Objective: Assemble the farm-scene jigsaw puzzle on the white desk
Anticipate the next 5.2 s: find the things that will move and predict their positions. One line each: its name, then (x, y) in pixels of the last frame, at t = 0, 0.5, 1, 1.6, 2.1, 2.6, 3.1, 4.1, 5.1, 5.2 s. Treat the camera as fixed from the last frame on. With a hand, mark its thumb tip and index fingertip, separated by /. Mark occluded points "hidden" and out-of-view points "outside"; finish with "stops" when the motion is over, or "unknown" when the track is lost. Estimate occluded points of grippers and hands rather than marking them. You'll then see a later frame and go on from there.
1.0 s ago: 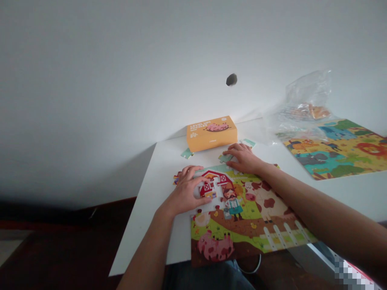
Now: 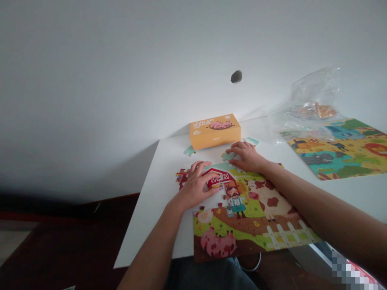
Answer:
barn window puzzle piece: (213, 184) (217, 186) (207, 184) (207, 183) (200, 185) stops
left hand: (218, 189)/(219, 178) (219, 196)/(218, 180) (211, 193)/(210, 175) (208, 192)/(209, 176) (202, 193)/(200, 179) (203, 191)/(201, 179) (204, 190)/(201, 178) (196, 190)/(193, 169) (192, 155)/(189, 151) (190, 154)/(189, 152)

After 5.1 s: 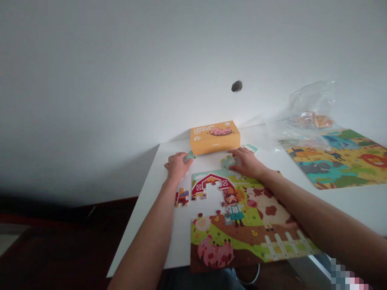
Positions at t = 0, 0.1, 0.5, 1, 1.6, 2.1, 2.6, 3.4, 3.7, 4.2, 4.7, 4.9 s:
mint green sky puzzle piece: (189, 156) (189, 157) (183, 161) (192, 163) (195, 171) (195, 170) (188, 167) stops
mint green corner puzzle piece: (252, 148) (252, 148) (251, 148) (248, 147) (238, 153) (235, 157) (227, 162) (228, 161) (216, 166) (202, 162) stops
red and blue striped barn puzzle piece: hidden hidden (246, 169) (246, 169) (246, 169) (246, 169) (246, 169) (246, 169) (244, 168) (240, 162) (220, 171) (215, 176)
left hand: (192, 160)/(189, 156) (190, 160)/(189, 157) (183, 165)/(182, 156) (190, 163)/(189, 160) (175, 166)/(175, 165) (189, 168)/(190, 162) (186, 167)/(191, 162) (219, 178)/(219, 162) (211, 165)/(213, 159) (200, 160)/(200, 155) (220, 174)/(221, 167) (215, 174)/(212, 171)
right hand: (231, 166)/(228, 153) (232, 165)/(227, 152) (247, 150)/(254, 142) (249, 151)/(254, 147) (244, 148)/(246, 153) (236, 159)/(239, 163) (233, 160)/(236, 163) (236, 156)/(238, 158) (239, 172)/(240, 160) (238, 157)/(238, 157) (224, 168)/(224, 170) (224, 176)/(227, 181)

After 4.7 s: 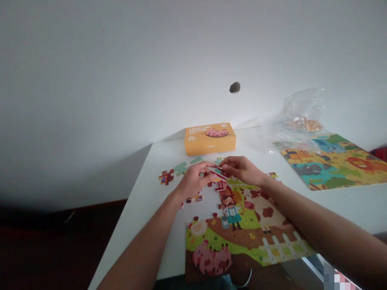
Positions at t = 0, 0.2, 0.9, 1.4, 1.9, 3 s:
red and blue striped barn puzzle piece: (218, 172) (213, 177) (209, 190) (208, 190) stops
left hand: (217, 175)/(217, 168) (211, 175)/(209, 173) (206, 188)/(201, 186) (208, 187)/(201, 187) (210, 193)/(203, 171) (181, 171)/(179, 165)
right hand: (222, 169)/(221, 171) (221, 177)/(223, 183) (220, 187)/(213, 185) (217, 186)/(219, 188) (219, 186)/(218, 186) (201, 171)/(196, 160)

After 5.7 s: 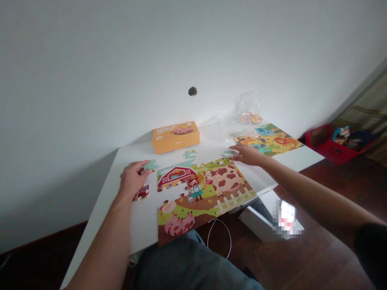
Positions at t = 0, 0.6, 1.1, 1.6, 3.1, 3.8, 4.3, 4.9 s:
mint green corner puzzle piece: (229, 154) (223, 151) (221, 152) stops
pale green sky puzzle piece: (190, 155) (190, 155) (190, 155) (190, 155) (215, 146) (199, 159) (200, 161) (195, 164)
left hand: (150, 170)/(149, 162) (149, 169)/(150, 162) (144, 163)/(144, 158) (218, 183)/(206, 167) unknown
right hand: (234, 158)/(230, 149) (226, 148)/(222, 147) (223, 150)/(218, 148) (222, 151)/(218, 150) (219, 147)/(220, 144) (202, 157)/(202, 156) (201, 161)/(200, 160) (198, 163)/(196, 161)

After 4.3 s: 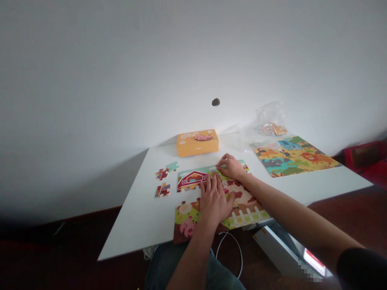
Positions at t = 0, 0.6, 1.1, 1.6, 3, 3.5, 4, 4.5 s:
mint green sky puzzle piece: (172, 166) (172, 166) (172, 166) (174, 159) (230, 165) stops
right hand: (218, 168)/(217, 167) (215, 169)/(213, 168) (177, 171)/(176, 164) (181, 159)/(175, 157) (230, 159)/(229, 161) (229, 161)/(228, 159) (231, 158)/(229, 159) (233, 159)/(229, 157)

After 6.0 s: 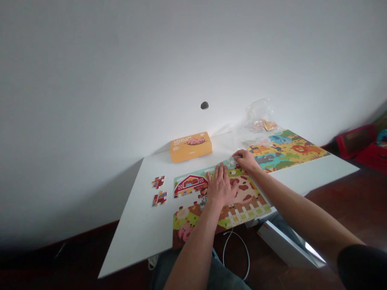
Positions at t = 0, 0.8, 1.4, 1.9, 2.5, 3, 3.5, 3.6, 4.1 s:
red, purple and yellow puzzle piece: (160, 198) (160, 198) (160, 198) (160, 198) (156, 201) (175, 195) (179, 199) (179, 200) (176, 202)
left hand: (236, 182)/(226, 166) (236, 182)/(227, 167) (233, 180)/(226, 168) (150, 196)/(153, 188) (159, 202)/(155, 195) (173, 196)/(172, 192) (178, 200)/(177, 190) (180, 201)/(181, 190) (176, 198)/(179, 190)
right hand: (237, 158)/(233, 157) (233, 159)/(232, 159) (225, 168)/(222, 159) stops

